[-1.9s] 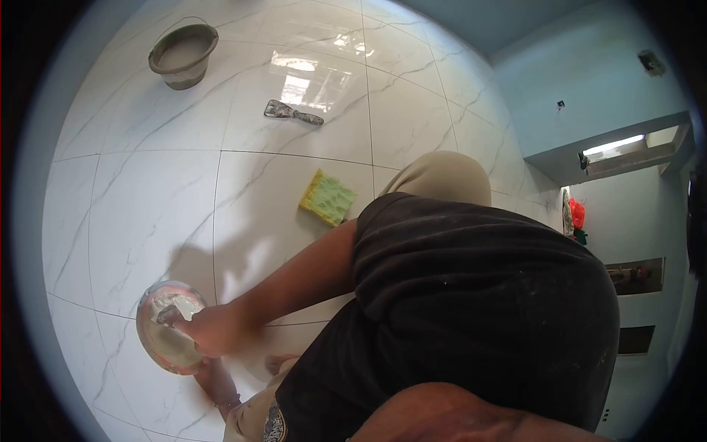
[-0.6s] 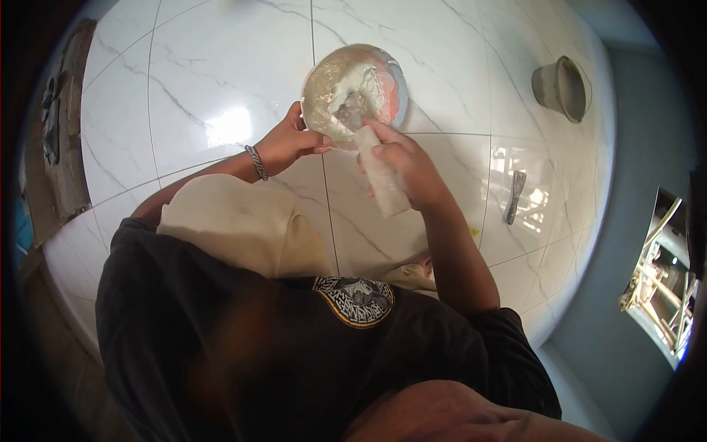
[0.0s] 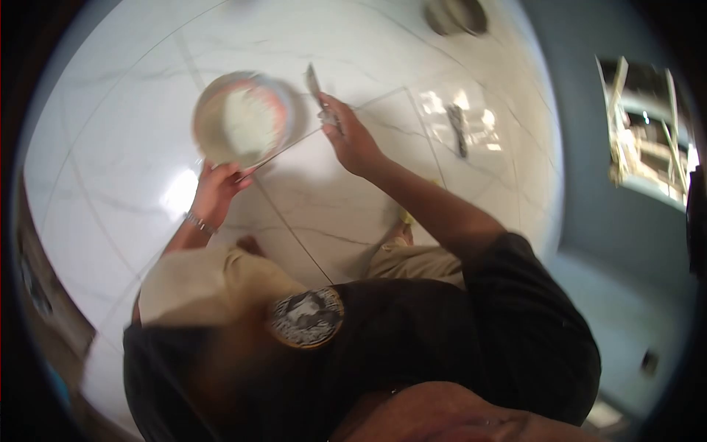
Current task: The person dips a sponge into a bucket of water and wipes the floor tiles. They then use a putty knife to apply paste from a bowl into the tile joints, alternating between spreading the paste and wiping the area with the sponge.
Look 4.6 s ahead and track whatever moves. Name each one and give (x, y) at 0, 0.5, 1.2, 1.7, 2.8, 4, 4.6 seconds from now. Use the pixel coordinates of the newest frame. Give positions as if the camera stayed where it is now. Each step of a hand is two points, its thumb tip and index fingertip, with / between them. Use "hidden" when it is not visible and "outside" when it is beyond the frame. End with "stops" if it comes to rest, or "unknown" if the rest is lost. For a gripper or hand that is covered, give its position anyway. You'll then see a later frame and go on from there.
round bowl of white paste: (242, 119) (247, 121) (210, 138) (177, 180) (171, 176) stops
putty knife with pale handle: (324, 101) (415, 110) (403, 130) (411, 108) (400, 142) (396, 130) (414, 122)
left hand: (233, 163)/(230, 148) (231, 163)/(228, 150) (204, 161)/(209, 157) (160, 171)/(174, 163) (232, 191)/(218, 185) (268, 210)/(267, 198) (268, 212)/(267, 200)
right hand: (330, 126)/(325, 96) (418, 124)/(412, 102) (398, 133)/(389, 116) (414, 118)/(405, 105) (392, 142)/(388, 124) (390, 135)/(383, 116) (401, 113)/(401, 119)

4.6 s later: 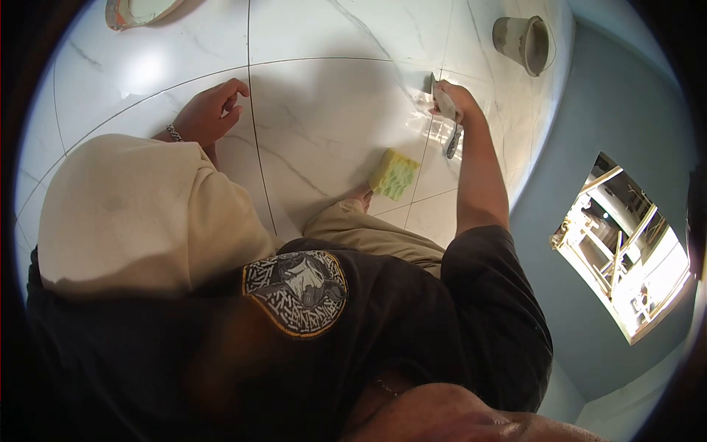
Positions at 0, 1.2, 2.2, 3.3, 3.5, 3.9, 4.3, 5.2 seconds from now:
round bowl of white paste: (144, 8) (144, 8) (144, 8) (144, 8) (144, 8) (144, 8) (144, 8) outside
putty knife with pale handle: (442, 99) (423, 92) (386, 96) (378, 84) (381, 82) (374, 108) (344, 95) (374, 116)
left hand: (236, 110)/(243, 95) (235, 107)/(242, 93) (234, 108)/(241, 95) (210, 84)/(212, 82) (147, 61)/(158, 75) (131, 32)/(139, 45) (142, 33)/(150, 35) (140, 28)/(146, 29)
right hand: (436, 83)/(431, 88) (412, 78)/(406, 78) (379, 103)/(384, 75) (364, 57)/(353, 52) (374, 79)/(381, 55) (366, 109)/(362, 87) (340, 80)/(346, 80) (363, 110)/(361, 93)

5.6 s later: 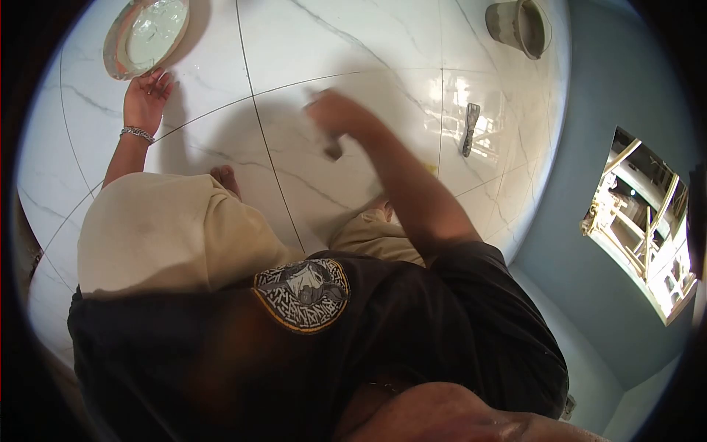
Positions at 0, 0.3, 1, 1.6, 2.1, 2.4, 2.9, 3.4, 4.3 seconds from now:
round bowl of white paste: (147, 35) (144, 41) (223, 14) (216, 24) (188, 27) (171, 31) (161, 35) (161, 40) (161, 43)
putty knife with pale handle: (328, 133) (309, 136) (271, 82) (309, 77) (374, 118) (367, 123) (392, 108) (380, 99) (346, 121)
left hand: (148, 76)/(155, 71) (135, 69)/(141, 80) (193, 51)/(198, 37) (203, 61)/(194, 46) (161, 59)/(167, 55) (148, 63)/(156, 61) (139, 68)/(146, 67) stops
right hand: (328, 129)/(321, 118) (292, 124)/(288, 111) (262, 67)/(269, 32) (306, 57)/(274, 47) (367, 125)/(367, 94) (357, 124)/(352, 96) (373, 98)/(376, 88) (366, 100)/(366, 89) (328, 121)/(330, 107)

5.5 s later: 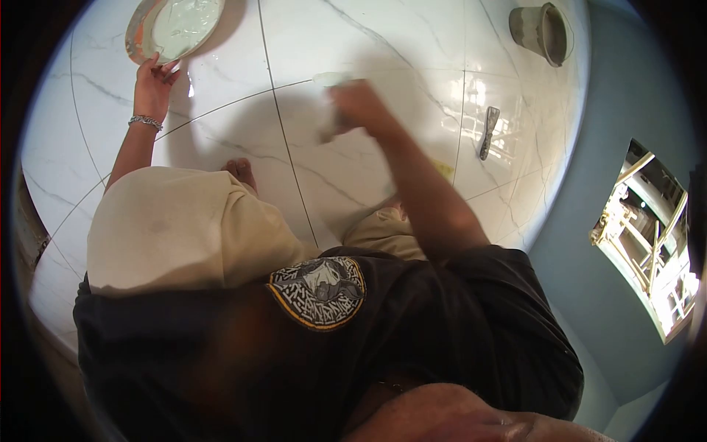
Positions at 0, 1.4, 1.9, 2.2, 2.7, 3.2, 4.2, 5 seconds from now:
round bowl of white paste: (175, 24) (175, 29) (172, 39) (172, 41) (171, 43) (172, 42) (221, 17) (230, 6)
putty knife with pale handle: (335, 119) (336, 100) (319, 127) (310, 142) (306, 119) (321, 128) (320, 66) (295, 51)
left hand: (156, 54)/(161, 55) (156, 56)/(161, 55) (157, 56)/(158, 57) (158, 55)/(159, 54) (160, 55)/(160, 56) (159, 56)/(158, 55) (179, 57)/(179, 39) (182, 36)/(190, 23)
right hand: (326, 124)/(332, 107) (322, 96)/(331, 92) (309, 140)/(310, 104) (299, 146)/(294, 114) (292, 127)/(293, 92) (302, 123)/(309, 105) (308, 51)/(302, 28) (288, 39)/(276, 38)

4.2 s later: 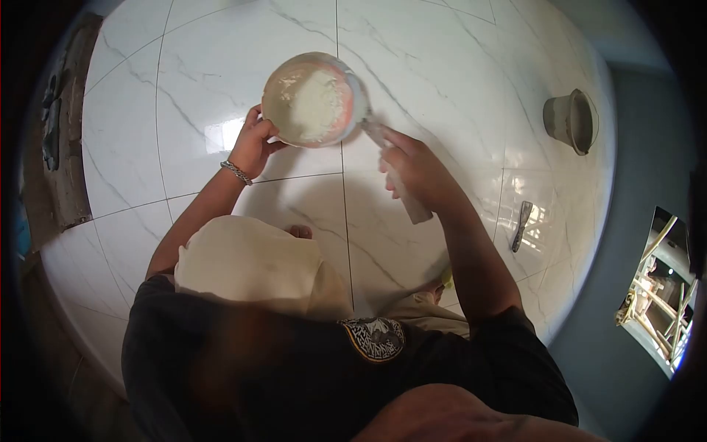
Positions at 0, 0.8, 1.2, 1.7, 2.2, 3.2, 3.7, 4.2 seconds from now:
round bowl of white paste: (313, 99) (322, 92) (246, 61) stops
putty knife with pale handle: (394, 169) (374, 149) (384, 42) (372, 2) (379, 4) (377, 14) outside (363, 50)
left hand: (275, 125)/(273, 106) (282, 108)/(286, 95) (215, 96)/(222, 89) (217, 95)/(196, 90) unknown
right hand: (388, 156)/(382, 131) (371, 140)/(358, 133) (398, 54)/(371, 27) (383, 5)/(356, 2) (385, 6)/(362, 6) (382, 12)/(364, 10) outside (352, 41)/(355, 55)

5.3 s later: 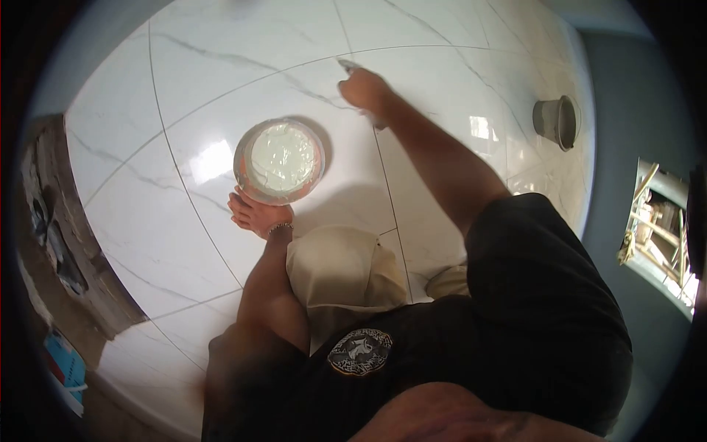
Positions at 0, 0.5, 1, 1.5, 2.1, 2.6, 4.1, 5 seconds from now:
putty knife with pale handle: (360, 91) (372, 68) (398, 125) (387, 133) (343, 76) (387, 80) (361, 67) (355, 93)
right hand: (346, 89)/(349, 79) (374, 71)/(363, 69) (386, 119)/(386, 131) (374, 119)/(374, 129) (343, 60)/(347, 71) (381, 91)/(381, 80) (356, 46)/(357, 60) (347, 77)/(353, 85)

